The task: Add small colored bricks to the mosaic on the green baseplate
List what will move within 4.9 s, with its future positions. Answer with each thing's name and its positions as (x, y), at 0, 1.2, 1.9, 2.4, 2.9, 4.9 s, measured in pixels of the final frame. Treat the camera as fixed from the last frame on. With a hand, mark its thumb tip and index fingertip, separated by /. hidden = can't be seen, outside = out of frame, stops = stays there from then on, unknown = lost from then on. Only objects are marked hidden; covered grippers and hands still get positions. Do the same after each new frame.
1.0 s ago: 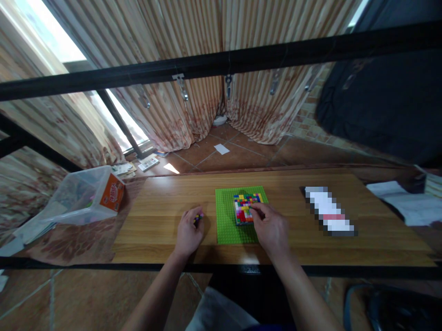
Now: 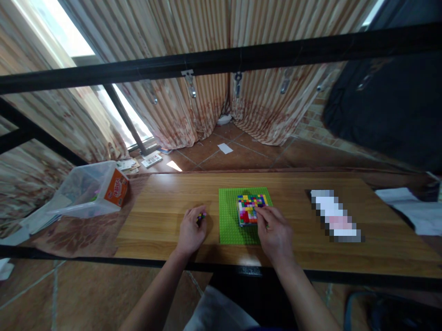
small pink brick: (205, 214) (207, 217) (237, 251) (265, 223) (256, 208) hidden
left hand: (202, 219)/(207, 210) (207, 221)/(208, 215) (241, 255)/(239, 242) (236, 245)/(234, 236) (222, 245)/(228, 242) (198, 234)/(192, 213)
right hand: (260, 215)/(252, 209) (246, 236)/(236, 226) (244, 257)/(234, 253) (267, 227)/(262, 223) (261, 212)/(258, 208) (255, 221)/(253, 218)

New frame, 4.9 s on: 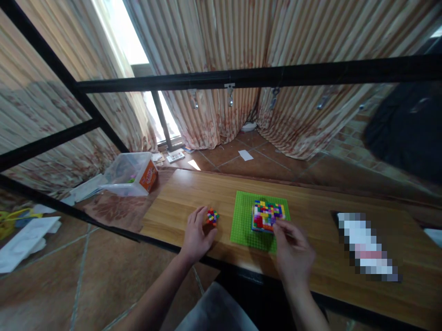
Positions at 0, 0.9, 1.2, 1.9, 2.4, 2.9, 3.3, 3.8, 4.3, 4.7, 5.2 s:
small green brick: hidden hidden hidden (285, 222) (277, 213) (274, 213) (277, 212) hidden hidden hidden hidden
left hand: (213, 229)/(210, 209) (211, 224)/(217, 207) (215, 220)/(220, 213) (219, 219)/(221, 218) (219, 219)/(221, 218) (219, 219)/(221, 219) (219, 220)/(221, 219) (213, 223)/(218, 207) (214, 226)/(220, 213) (218, 222)/(222, 223) (220, 227)/(226, 221)
right hand: (272, 228)/(269, 225) (221, 220)/(216, 220) (224, 220)/(218, 220) (293, 233)/(282, 225) (281, 216)/(274, 215) (279, 215)/(271, 216) (280, 215)/(275, 215) (279, 213)/(284, 214) (274, 213)/(282, 213) (276, 225)/(275, 222) (231, 239)/(226, 228)

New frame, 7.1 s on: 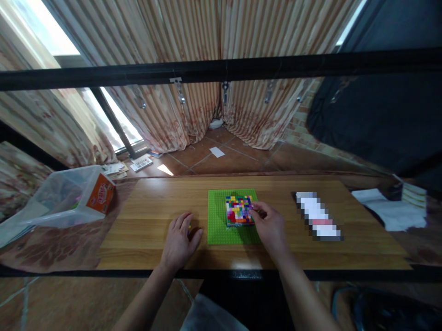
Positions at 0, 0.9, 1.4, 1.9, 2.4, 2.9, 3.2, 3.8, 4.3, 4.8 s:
small red brick: hidden hidden hidden hidden hidden (199, 232) (208, 230) (230, 261) (219, 243) (214, 236)
small dark green brick: hidden hidden hidden hidden hidden hidden hidden hidden (260, 236) (254, 209)
left hand: (199, 230)/(195, 217) (195, 230)/(190, 214) (193, 233)/(193, 214) (190, 242)/(193, 214) (185, 249)/(186, 223) (193, 240)/(192, 221) (193, 237)/(193, 223) (233, 262)/(232, 265) (222, 245)/(222, 248) (214, 239)/(216, 239)
right hand: (251, 209)/(250, 206) (250, 205)/(251, 201) (251, 204)/(252, 200) (212, 234)/(205, 230) (195, 232)/(192, 232) (203, 235)/(201, 235) (209, 234)/(210, 235) (232, 266)/(227, 270) (265, 240)/(258, 234) (255, 210)/(254, 208)

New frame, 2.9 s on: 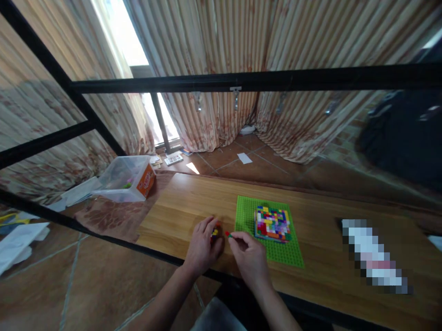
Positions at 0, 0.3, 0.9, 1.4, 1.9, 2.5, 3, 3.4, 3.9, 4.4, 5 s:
small red brick: (227, 234) (238, 234) (260, 272) (249, 250) (241, 241) (242, 243) (242, 242) (250, 229) (261, 221) (262, 223) (260, 219)
small dark green brick: hidden hidden hidden (296, 256) (289, 225) (288, 228) (288, 229) hidden hidden hidden hidden
left hand: (219, 239)/(220, 220) (222, 237)/(223, 223) (264, 275)/(261, 277) (253, 254)/(251, 256) (241, 244)/(243, 245) (241, 245)/(243, 246) (241, 244)/(243, 245) (249, 231)/(252, 233) (259, 224)/(261, 226) (263, 225)/(259, 225) (261, 220)/(258, 224)
right hand: (231, 237)/(229, 237) (239, 238)/(239, 239) (262, 278)/(257, 281) (303, 261)/(294, 253) (292, 226)/(289, 223) (288, 225)/(292, 221) (290, 225)/(292, 224) (307, 242)/(305, 242) (303, 244)/(299, 244) stops

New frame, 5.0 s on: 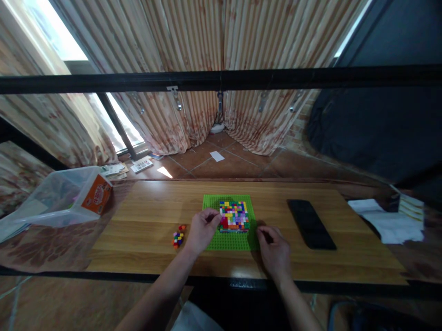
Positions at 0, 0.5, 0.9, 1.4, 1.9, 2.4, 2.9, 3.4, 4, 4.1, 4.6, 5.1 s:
small orange brick: (184, 227) (184, 227) (184, 227) (184, 227) (184, 227) (184, 227) hidden hidden (226, 217) stops
left hand: (222, 216)/(221, 221) (223, 215)/(221, 219) (225, 215)/(221, 220) (220, 211)/(219, 218) (223, 215)/(222, 218) (174, 242)/(174, 231) (188, 246)/(181, 224) (186, 243)/(181, 224) (188, 241)/(184, 226) stops
right hand: (259, 230)/(257, 231) (259, 231)/(256, 231) (258, 231)/(256, 232) (257, 232)/(256, 232) (257, 233)/(258, 233) (260, 233)/(261, 233) (190, 235)/(186, 232) (188, 231)/(183, 235) (228, 219)/(224, 218) stops

